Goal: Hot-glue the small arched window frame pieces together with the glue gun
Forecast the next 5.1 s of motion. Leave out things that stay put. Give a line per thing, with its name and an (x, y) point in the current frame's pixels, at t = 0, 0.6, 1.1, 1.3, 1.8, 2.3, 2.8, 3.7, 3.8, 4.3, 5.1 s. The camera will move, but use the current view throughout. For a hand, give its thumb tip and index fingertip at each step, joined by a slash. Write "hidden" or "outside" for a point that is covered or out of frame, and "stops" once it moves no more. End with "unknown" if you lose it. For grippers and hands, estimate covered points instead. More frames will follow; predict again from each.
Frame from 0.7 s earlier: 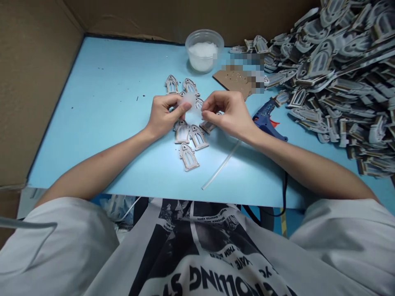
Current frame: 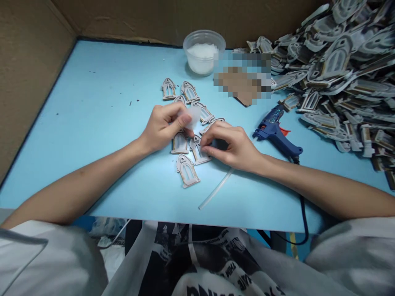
stack of translucent white sheets: (193, 118) (198, 123) (197, 123) (196, 119) (165, 90) (158, 77) (150, 77) (152, 78) (152, 77) (151, 77) (161, 78)
left hand: (193, 115)/(186, 127) (197, 126)/(190, 134) (198, 125)/(189, 134) (195, 121)/(188, 131) (171, 84)/(168, 104) (155, 70)/(160, 90) (143, 64)/(152, 84) (146, 63)/(152, 85) (146, 65)/(152, 85) (145, 67)/(152, 85) (150, 67)/(160, 88)
right hand: (202, 148)/(203, 149) (200, 149)/(202, 149) (198, 150)/(200, 149) (197, 141)/(211, 136) (153, 80)/(173, 83) (153, 61)/(162, 63) (176, 80)/(172, 76) (170, 87)/(169, 86) (171, 87)/(167, 84) (162, 77)/(162, 72) (163, 66)/(163, 68)

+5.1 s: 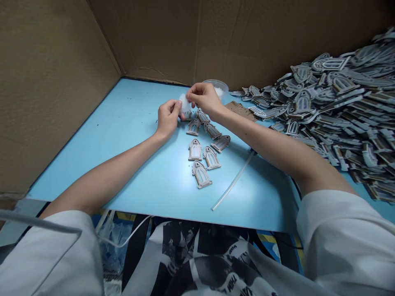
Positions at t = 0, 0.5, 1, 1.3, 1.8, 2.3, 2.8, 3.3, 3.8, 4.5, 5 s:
stack of translucent white sheets: (185, 104) (184, 108) (186, 113) (187, 115) (188, 116) (187, 115) (188, 102) (204, 80) hidden hidden hidden
left hand: (182, 97)/(182, 111) (185, 99)/(182, 110) (187, 102)/(184, 112) (190, 107)/(184, 116) (191, 107)/(185, 117) (190, 105)/(182, 115) (191, 86)/(183, 101) (204, 78)/(196, 88) (213, 68)/(210, 62) (186, 160)/(193, 154) (186, 161)/(198, 152)
right hand: (186, 97)/(188, 98) (181, 99)/(188, 105) (196, 113)/(198, 109) (191, 123)/(194, 121) (191, 128)/(192, 125) (191, 124)/(189, 123) (197, 121)/(197, 116) (258, 128)/(259, 128) (260, 131)/(259, 131) (255, 137)/(257, 136) (254, 144)/(256, 138)

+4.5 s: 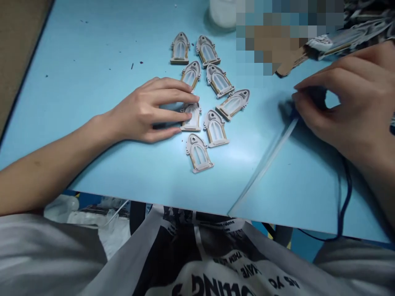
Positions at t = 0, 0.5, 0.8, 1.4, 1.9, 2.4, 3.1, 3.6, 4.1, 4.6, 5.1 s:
blue hot glue gun: (312, 100) (312, 100) (312, 100) (315, 102) outside (365, 24) (301, 73) (354, 30) (367, 28) outside outside
arched window frame piece: (233, 104) (233, 104) (233, 104) (233, 104) (233, 104) (230, 115) (232, 108) (237, 109) (237, 104) (243, 101) (239, 104)
arched window frame piece: (191, 118) (191, 118) (187, 113) (187, 126) stops
left hand: (177, 132)/(188, 123) (178, 133)/(194, 121) (177, 133)/(188, 115) (183, 97)/(202, 93) (217, 101)/(217, 107) (217, 116)/(227, 112) (226, 121)/(221, 103) (224, 117)/(230, 115) (227, 109)/(225, 111) (232, 74)/(225, 75) (228, 94)/(239, 96)
right hand: (292, 94)/(293, 92) (284, 106)/(290, 96) unknown

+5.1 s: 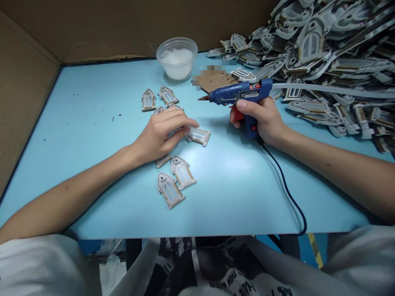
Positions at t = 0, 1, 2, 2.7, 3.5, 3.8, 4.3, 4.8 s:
blue hot glue gun: (242, 95) (240, 95) (244, 92) (247, 88) (247, 91) (246, 92) (244, 104) (226, 126)
arched window frame piece: (197, 136) (202, 135) (200, 138) (196, 141) (201, 147) (199, 146) (195, 144) (195, 142)
left hand: (188, 129)/(198, 128) (207, 125)/(203, 130) (197, 133)/(194, 130) (191, 113)/(187, 109) (188, 151)/(203, 147) (188, 150)/(202, 148) (193, 153)/(190, 136) (196, 150)/(189, 136)
right hand: (229, 102)/(235, 121) (227, 97)/(233, 116) (232, 95)/(234, 115) (234, 92)/(234, 112) (234, 99)/(236, 114) (231, 102)/(235, 114) (234, 115)/(235, 124) (212, 139)/(230, 144)

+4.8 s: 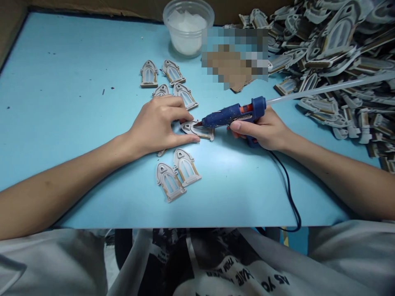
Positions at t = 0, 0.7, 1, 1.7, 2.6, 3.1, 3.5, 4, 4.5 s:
blue hot glue gun: (236, 115) (235, 116) (234, 116) (235, 116) (230, 123) (224, 121) (223, 123) (222, 123) (220, 125)
arched window frame piece: (198, 130) (200, 131) (199, 131) (200, 130) (207, 112) stops
arched window frame piece: (161, 153) (161, 153) (161, 153) (161, 153) (191, 135) (194, 137) stops
left hand: (200, 138)/(191, 124) (201, 138)/(194, 125) (200, 137)/(193, 124) (199, 138)/(193, 125) (187, 133)/(186, 127) (185, 137)/(189, 128) (183, 141)/(187, 129) (184, 140)/(187, 128) (184, 145)/(187, 129)
right hand: (222, 127)/(236, 135) (224, 127)/(237, 137) (221, 129)/(239, 138) (227, 125)/(234, 132) (220, 134)/(230, 142) (213, 131)/(232, 141) (214, 133)/(232, 141) (212, 133)/(232, 142) (210, 135)/(227, 144)

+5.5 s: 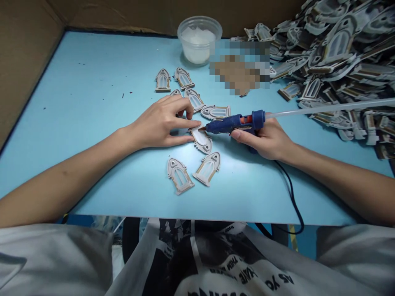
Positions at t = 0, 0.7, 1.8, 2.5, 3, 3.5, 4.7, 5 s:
blue hot glue gun: (236, 124) (237, 125) (254, 101) (244, 111) (236, 112) (235, 113) (263, 91) (262, 92)
arched window frame piece: (216, 113) (216, 113) (202, 127) (201, 128) (203, 129) (204, 129) (207, 120) (207, 120)
arched window frame piece: (201, 140) (205, 139) (211, 153) (211, 153) (211, 153) (211, 153) (211, 153) (194, 141)
arched window frame piece: (207, 169) (207, 169) (207, 169) (207, 169) (207, 169) (207, 169) (213, 175) (211, 151)
left hand: (193, 140)/(200, 128) (197, 138)/(197, 130) (188, 118)/(195, 118) (194, 134)/(203, 116) (203, 140)/(199, 120) (205, 140)/(200, 120) (201, 154)/(219, 163) (201, 155)/(207, 146)
right hand: (227, 133)/(243, 142) (225, 136)/(240, 142) (246, 105)/(241, 124) (236, 117)/(238, 131) (226, 116)/(237, 134) (224, 118)/(238, 136) (254, 94)/(248, 115) (255, 95)/(248, 114)

